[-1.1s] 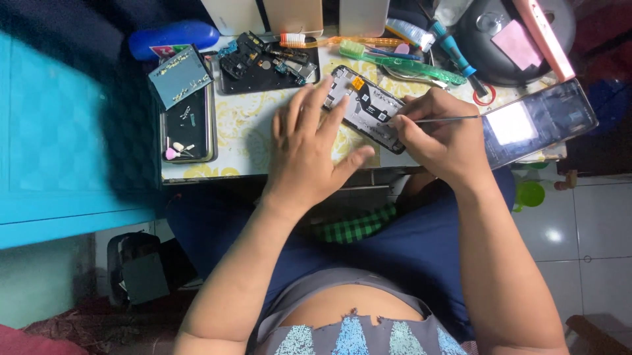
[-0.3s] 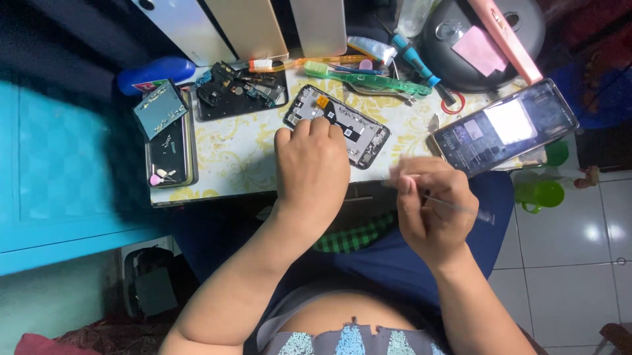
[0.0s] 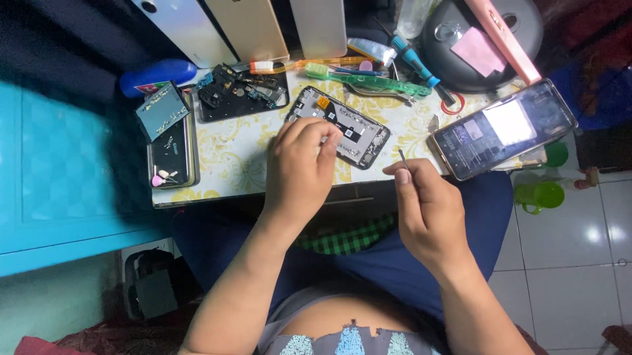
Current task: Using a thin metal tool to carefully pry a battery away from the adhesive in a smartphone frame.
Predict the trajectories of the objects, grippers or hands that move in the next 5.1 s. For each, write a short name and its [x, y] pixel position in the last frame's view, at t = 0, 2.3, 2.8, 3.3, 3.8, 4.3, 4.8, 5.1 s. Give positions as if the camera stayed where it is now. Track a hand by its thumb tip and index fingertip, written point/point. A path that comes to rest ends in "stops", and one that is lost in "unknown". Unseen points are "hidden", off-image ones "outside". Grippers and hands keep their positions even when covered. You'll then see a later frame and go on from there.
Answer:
thin metal pry tool: [411, 176] [407, 89] [385, 153] [395, 148] [380, 171] [359, 173] [359, 173] [364, 173]
right hand: [405, 172]/[388, 169] [412, 99]/[415, 99] [372, 147]/[361, 140] [383, 146]/[380, 144] [362, 163]/[371, 166] [343, 164]/[350, 171] [343, 161]/[352, 171] [347, 159]/[356, 170]

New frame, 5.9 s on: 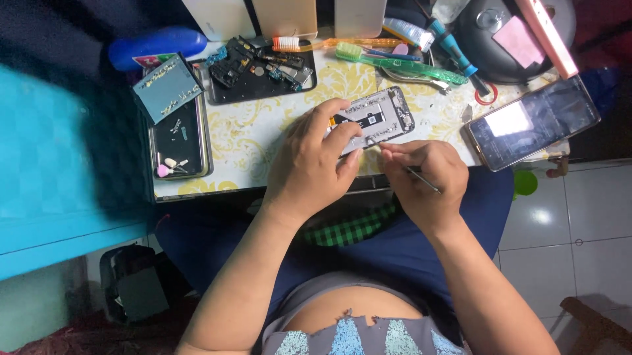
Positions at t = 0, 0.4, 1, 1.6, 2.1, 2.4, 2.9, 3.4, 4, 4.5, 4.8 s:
thin metal pry tool: [405, 166] [405, 169] [400, 166] [411, 167] [408, 169] [403, 171] [409, 168] [400, 171] [405, 170] [431, 161] [457, 151]
left hand: [354, 150]/[354, 135] [354, 151]/[354, 134] [353, 150]/[354, 136] [354, 151]/[353, 135] [354, 153]/[353, 135] [354, 151]/[353, 134] [355, 151]/[355, 137] [354, 150]/[351, 138] [355, 151]/[352, 139] [357, 156]/[386, 127] [357, 148]/[367, 122]
right hand: [385, 153]/[396, 162] [386, 151]/[399, 166] [385, 151]/[396, 164] [392, 153]/[400, 165] [389, 154]/[396, 165] [388, 155]/[396, 164] [391, 150]/[401, 165] [377, 152]/[389, 166] [386, 150]/[396, 163] [407, 149]/[415, 155] [438, 142]/[453, 150]

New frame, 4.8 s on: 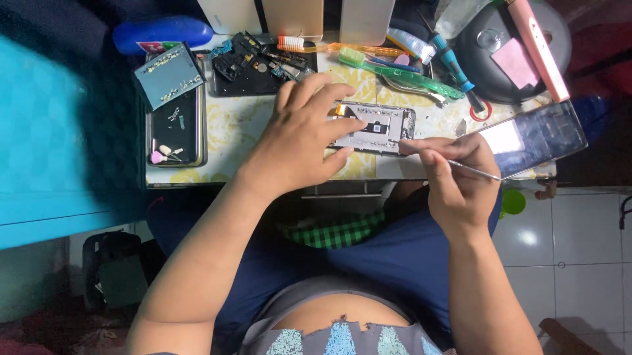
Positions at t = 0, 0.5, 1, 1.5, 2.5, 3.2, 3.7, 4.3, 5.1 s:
opened smartphone frame with orange-tipped flex cable: [365, 127] [363, 134] [345, 128] [346, 128] [349, 129] [348, 129] [349, 131] [346, 130] [356, 134]
thin metal pry tool: [446, 161] [425, 167] [382, 159] [388, 157] [387, 153] [381, 151] [392, 155] [382, 159] [399, 144]
left hand: [351, 150]/[362, 125] [338, 147]/[365, 149] [332, 159]/[331, 138] [348, 182]/[330, 136] [338, 183]/[331, 138] [345, 182]/[331, 136] [343, 183]/[332, 137] [349, 184]/[333, 137] [345, 184]/[347, 155]
right hand: [429, 151]/[443, 159] [403, 160]/[413, 166] [358, 153]/[369, 155] [361, 153]/[375, 157] [361, 152]/[374, 156] [361, 147]/[372, 150] [365, 152]/[380, 156] [360, 153]/[373, 158] [377, 143]/[388, 141]

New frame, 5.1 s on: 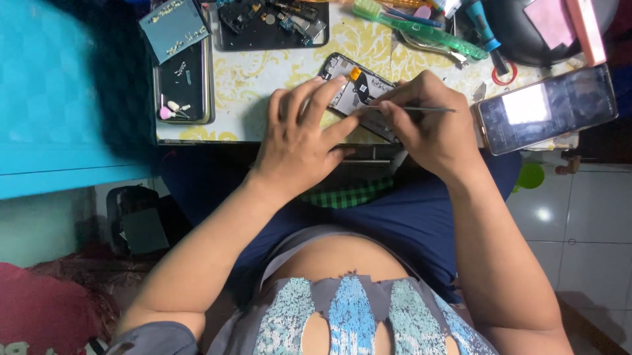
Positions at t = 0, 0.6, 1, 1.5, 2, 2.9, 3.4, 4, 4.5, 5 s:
thin metal pry tool: [408, 108] [444, 77] [446, 75] [434, 51] [434, 50] [457, 51] [448, 40] [438, 45] [429, 50] [426, 111]
left hand: [351, 149]/[354, 119] [385, 163]/[378, 126] [379, 153]/[368, 113] [350, 103]/[355, 46] [370, 109]/[350, 54] [370, 81]/[377, 63] unknown
right hand: [385, 107]/[397, 105] [433, 57]/[434, 74] [439, 54]/[439, 67] [419, 32]/[421, 48] [421, 30]/[417, 44] [449, 31]/[443, 43] [442, 14]/[431, 25] [421, 24]/[417, 27] [395, 43]/[406, 40] [390, 101]/[399, 97]

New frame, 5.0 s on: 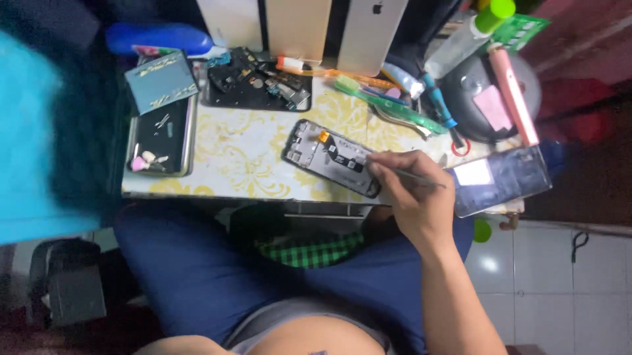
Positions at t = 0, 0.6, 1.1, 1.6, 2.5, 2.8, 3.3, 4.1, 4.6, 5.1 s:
opened smartphone frame with orange-tipped flex cable: [336, 158] [348, 154] [347, 144] stops
thin metal pry tool: [405, 174] [422, 177] [409, 177] [376, 182] [370, 188] [371, 183] [373, 190] [377, 190] [370, 184] [372, 190]
left hand: [395, 306]/[402, 296] [343, 213]/[323, 154] [344, 218]/[332, 141] [306, 185]/[333, 143] stops
right hand: [372, 164]/[379, 161] [394, 164]/[402, 168] [383, 171]/[391, 174] [356, 166]/[360, 173] [353, 169]/[357, 179] [355, 169]/[352, 174] [355, 173]/[356, 182] [358, 172]/[356, 181] [354, 170]/[351, 177] [353, 172]/[356, 185]

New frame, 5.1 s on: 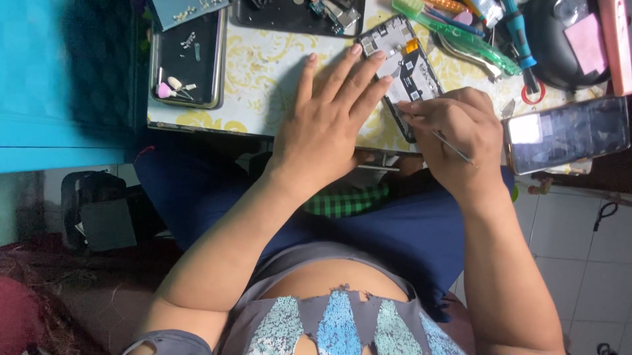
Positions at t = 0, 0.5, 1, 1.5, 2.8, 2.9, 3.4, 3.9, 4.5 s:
left hand: [351, 120]/[391, 76] [352, 122]/[391, 75] [350, 125]/[391, 75] [351, 125]/[390, 75] [349, 131]/[392, 76] [355, 138]/[390, 77] [360, 143]/[391, 76] [348, 130]/[391, 77] [362, 147]/[391, 76]

